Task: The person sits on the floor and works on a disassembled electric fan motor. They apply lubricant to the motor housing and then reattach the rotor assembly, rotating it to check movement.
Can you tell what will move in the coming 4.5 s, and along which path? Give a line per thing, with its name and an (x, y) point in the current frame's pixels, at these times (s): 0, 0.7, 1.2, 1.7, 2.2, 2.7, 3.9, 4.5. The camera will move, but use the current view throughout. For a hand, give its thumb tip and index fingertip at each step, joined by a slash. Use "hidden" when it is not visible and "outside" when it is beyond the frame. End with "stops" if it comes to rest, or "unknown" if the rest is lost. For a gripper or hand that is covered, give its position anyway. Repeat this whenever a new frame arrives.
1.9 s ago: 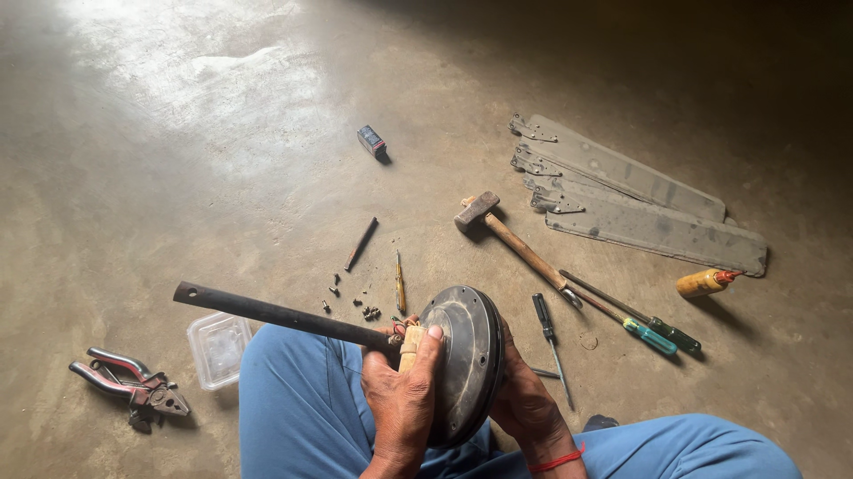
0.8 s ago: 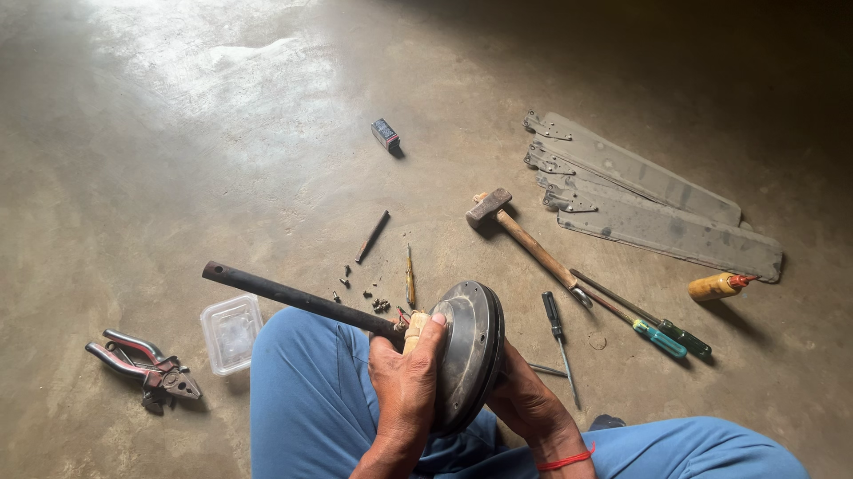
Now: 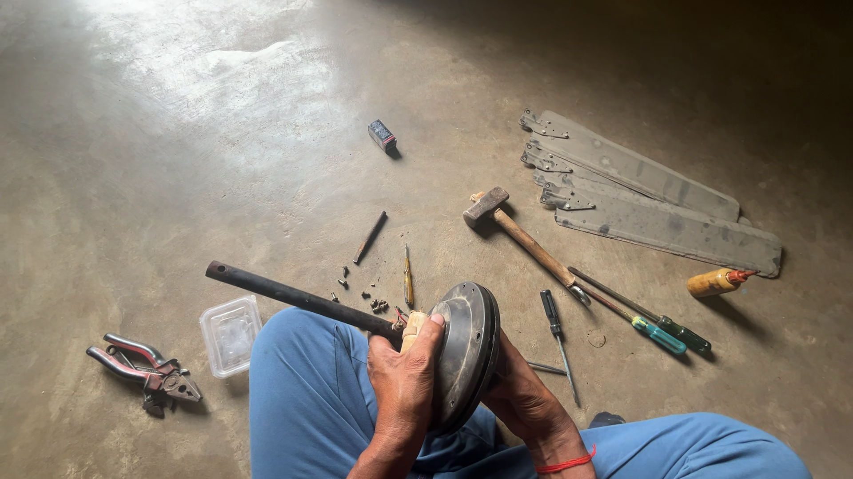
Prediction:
black fan motor with downrod: (458, 355) (463, 348) (479, 353) (497, 357) (509, 357) (516, 346) (462, 288) (460, 286)
left hand: (433, 318)/(414, 334) (447, 309)/(418, 317) (476, 316)/(433, 310) (517, 342)/(455, 305) (545, 393)/(462, 293) (431, 332)/(435, 317) (420, 269)/(428, 258) (420, 264)/(427, 254)
right hand: (481, 378)/(470, 317) (485, 385)/(480, 307) (508, 378)/(490, 336) (510, 361)/(484, 337) (503, 359)/(481, 337) (505, 359)/(487, 337) (522, 300)/(506, 291) (515, 302)/(503, 293)

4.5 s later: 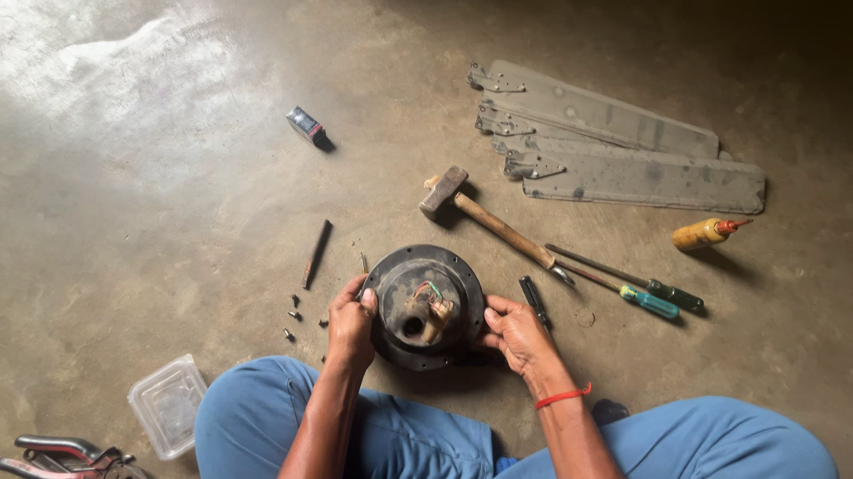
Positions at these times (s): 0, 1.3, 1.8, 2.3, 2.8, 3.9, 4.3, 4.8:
black fan motor with downrod: (424, 306) (430, 310) (432, 308) (433, 305) (434, 305) (444, 301) (436, 299) (436, 299)
left hand: (373, 291)/(379, 276) (376, 294)/(373, 280) (374, 294)/(373, 279) (375, 294)/(372, 279) (363, 301)/(365, 287) (284, 308)/(301, 305) (307, 309)/(311, 305) (311, 305)/(313, 308)
right hand: (487, 313)/(473, 303) (493, 321)/(486, 305) (491, 312)/(482, 301) (492, 305)/(487, 294) (494, 305)/(485, 296) (503, 300)/(493, 293) (507, 297)/(503, 287) (517, 307)/(512, 300)

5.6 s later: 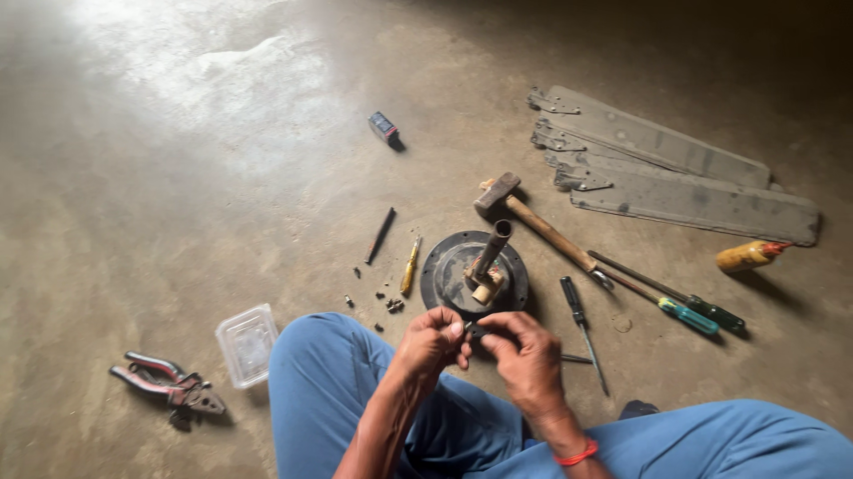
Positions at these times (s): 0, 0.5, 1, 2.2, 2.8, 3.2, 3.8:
small metal screw: (468, 327) (488, 336) (535, 291) (527, 292) hidden hidden hidden
left hand: (462, 323)/(462, 326) (477, 338)/(479, 340) (429, 296)/(413, 269) (445, 299)/(426, 272) stops
right hand: (489, 337)/(485, 323) (497, 338)/(494, 328) (540, 292)/(538, 281) (534, 297)/(530, 287) (535, 294)/(533, 291) (532, 295)/(537, 295) (538, 293)/(534, 288)

